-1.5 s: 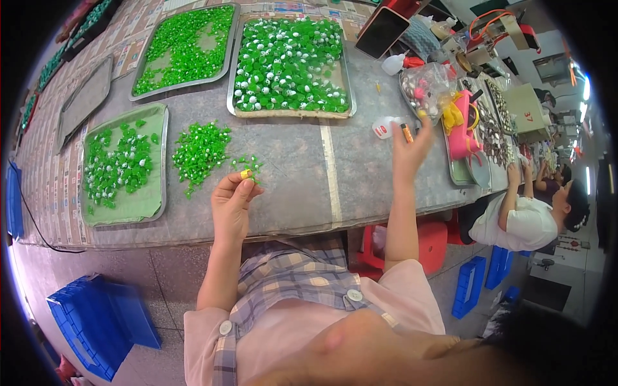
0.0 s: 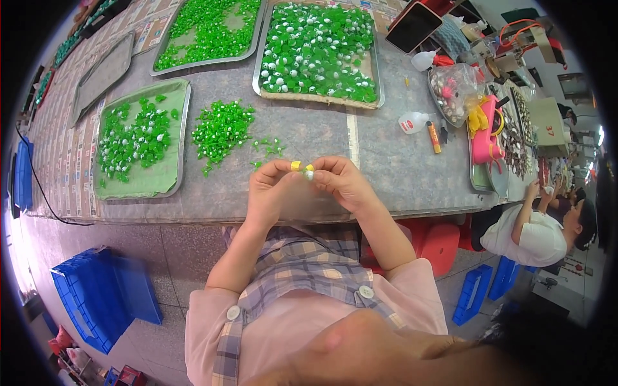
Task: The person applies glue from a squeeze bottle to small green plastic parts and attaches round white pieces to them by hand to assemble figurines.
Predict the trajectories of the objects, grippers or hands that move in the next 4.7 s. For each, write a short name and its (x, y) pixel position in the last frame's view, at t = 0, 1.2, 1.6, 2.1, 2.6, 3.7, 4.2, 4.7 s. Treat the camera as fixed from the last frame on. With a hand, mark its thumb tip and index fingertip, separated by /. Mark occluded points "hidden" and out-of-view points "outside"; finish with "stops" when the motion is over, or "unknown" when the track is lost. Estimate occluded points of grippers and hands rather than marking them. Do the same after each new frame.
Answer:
white squeeze glue bottle: (413, 123) (413, 123) (413, 123) (413, 123) (413, 123) (414, 124) (367, 166) (354, 174)
small green plastic part: (302, 171) (304, 176) (307, 179) (275, 170) hidden hidden hidden hidden
round white and green piece: (309, 175) (311, 176) (313, 177) (281, 169) hidden hidden hidden hidden
left hand: (295, 173)/(297, 169) (300, 179)/(299, 178) (301, 182)/(300, 178) (271, 178)/(267, 173) (214, 154)/(204, 146) (281, 165)/(280, 162) stops
right hand: (319, 171)/(310, 170) (319, 177)/(314, 169) (320, 176)/(312, 168) (293, 169)/(286, 161) (271, 148)/(269, 143) (402, 125)/(409, 118) (359, 175)/(377, 154) (345, 181)/(363, 164)

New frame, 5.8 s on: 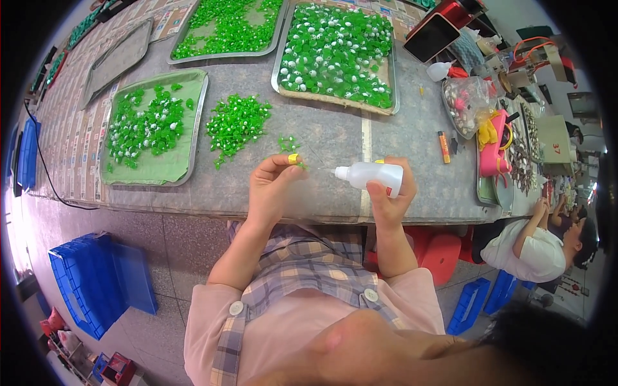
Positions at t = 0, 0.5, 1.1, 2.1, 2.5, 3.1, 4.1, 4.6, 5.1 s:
white squeeze glue bottle: (374, 177) (394, 167) (426, 125) stops
small green plastic part: (301, 165) (300, 164) (297, 159) (314, 163) (313, 164) (313, 171) (318, 181) (195, 134) hidden
round white and green piece: hidden hidden hidden (335, 148) (328, 163) (322, 170) (324, 178) (201, 132) hidden
left hand: (296, 168)/(296, 159) (298, 167)/(298, 159) (291, 161)/(290, 153) (307, 162)/(310, 159) (306, 164)/(307, 160) (309, 174)/(307, 172) (314, 184)/(311, 181) (196, 142)/(188, 137) (226, 148)/(221, 137)
right hand: (367, 181)/(382, 169) (390, 169)/(400, 161) (423, 125)/(431, 119) (341, 150)/(337, 140) (333, 169)/(333, 155) (331, 174)/(328, 166) (332, 179)/(324, 172) (294, 163)/(295, 154) (270, 158)/(276, 151)

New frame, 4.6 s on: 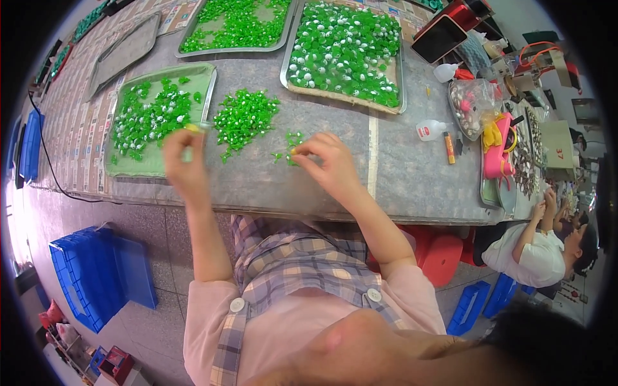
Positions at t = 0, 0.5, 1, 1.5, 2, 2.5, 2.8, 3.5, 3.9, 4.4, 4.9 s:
white squeeze glue bottle: (430, 129) (430, 129) (430, 129) (429, 129) (391, 159) (374, 172) (370, 172) (380, 169) (375, 169) (423, 129) (425, 130)
small green plastic part: hidden hidden (307, 163) (300, 158) (307, 160) (307, 163) (308, 164) (306, 162) (305, 160) (298, 157) (298, 151)
left hand: (200, 137)/(193, 132) (231, 143)/(226, 132) (302, 159)/(311, 156) (293, 156)/(299, 149) (300, 160)/(302, 157) (303, 163)/(303, 161) (303, 162)/(302, 161) (300, 162)/(302, 159) (300, 163)/(300, 154) (292, 159)/(291, 152) (292, 153)/(291, 147)
right hand: (299, 159)/(300, 150) (275, 154)/(281, 147) (367, 152)/(381, 142) (416, 127)/(421, 122) (383, 169)/(396, 152) (363, 178)/(381, 164) (359, 178)/(377, 163) (372, 172)/(387, 162) (368, 172)/(383, 162) (422, 133)/(428, 126) (433, 100)/(445, 93)

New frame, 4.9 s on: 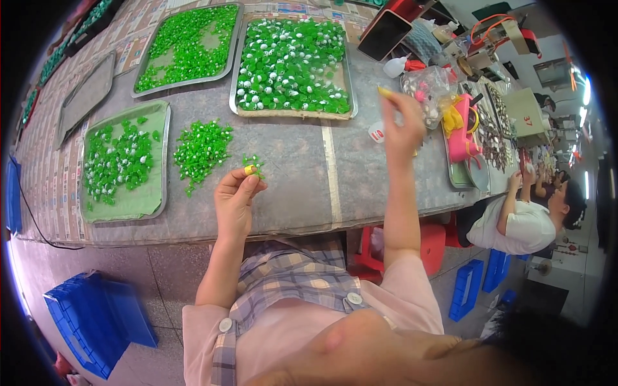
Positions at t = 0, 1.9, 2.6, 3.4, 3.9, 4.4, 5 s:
small green plastic part: (259, 174) (279, 189) (285, 193) (248, 184) hidden hidden hidden
round white and green piece: hidden (286, 188) (291, 192) (254, 183) hidden hidden hidden
left hand: (253, 176)/(252, 171) (273, 193)/(271, 190) (281, 197)/(278, 195) (241, 190)/(237, 188) (225, 171)/(222, 164) (229, 166)/(226, 161) (243, 172)/(239, 168)
right hand: (386, 100)/(397, 91) (293, 189)/(292, 181) (297, 192)/(291, 182) (280, 179)/(274, 176) (272, 163)/(274, 158) (274, 163)/(274, 157) (264, 168)/(264, 162)

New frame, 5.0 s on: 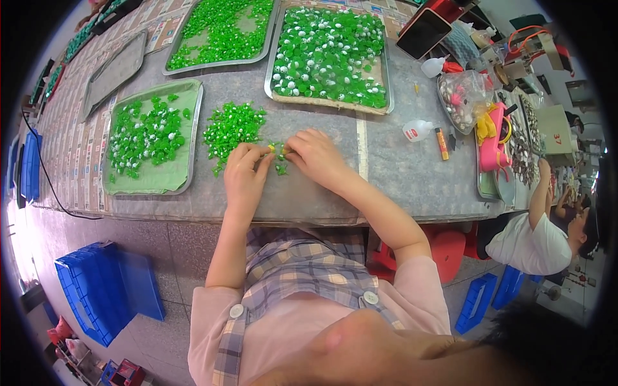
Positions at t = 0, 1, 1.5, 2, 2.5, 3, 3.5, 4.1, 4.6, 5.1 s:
white squeeze glue bottle: (417, 130) (421, 129) (375, 171) (360, 178) (363, 177) (370, 175) (362, 178) (424, 126) stops
small green plastic part: hidden (300, 172) (296, 172) (297, 172) (296, 170) (295, 171) (295, 171) (289, 165) (285, 166) (312, 171)
left hand: (271, 157)/(268, 153) (293, 170)/(296, 164) (291, 172)/(293, 167) (289, 170)/(293, 168) (290, 169)/(290, 172) (289, 172)/(291, 170) (290, 174)/(288, 166) (282, 168)/(281, 160) (281, 170)/(280, 163) (306, 171)/(307, 168)
right hand: (293, 155)/(294, 149) (412, 132)/(417, 119) (373, 177)/(386, 161) (351, 183)/(368, 171) (355, 182)/(371, 170) (364, 180)/(377, 170) (359, 179)/(372, 170) (418, 127)/(426, 117) (372, 76)/(376, 73) (333, 156)/(330, 145)

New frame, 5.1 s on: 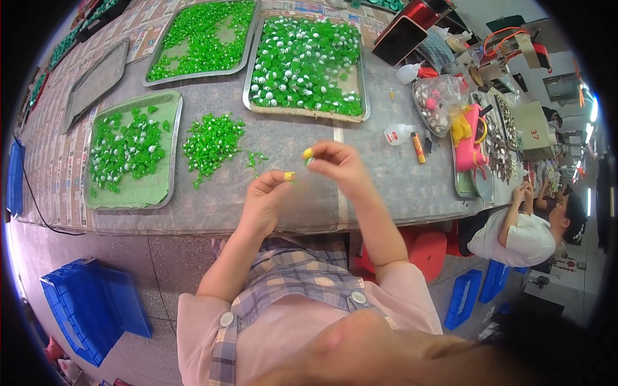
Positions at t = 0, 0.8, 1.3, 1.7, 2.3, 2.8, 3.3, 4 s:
small green plastic part: (293, 180) (288, 182) (288, 185) (291, 189) (293, 194) (290, 196) hidden hidden
round white and green piece: (310, 161) (299, 179) (295, 186) (298, 189) (299, 192) (295, 194) hidden hidden
left hand: (286, 181)/(288, 177) (281, 183)/(281, 178) (283, 190)/(281, 188) (284, 193)/(285, 190) (289, 198)/(285, 191) (287, 201)/(281, 196) (151, 164)/(135, 159) (271, 175)/(273, 169)
right hand: (313, 165)/(309, 154) (305, 183)/(303, 171) (304, 188)/(301, 181) (307, 188)/(301, 179) (307, 190)/(299, 183) (304, 190)/(296, 186) (272, 157)/(276, 149) (405, 136)/(417, 134)

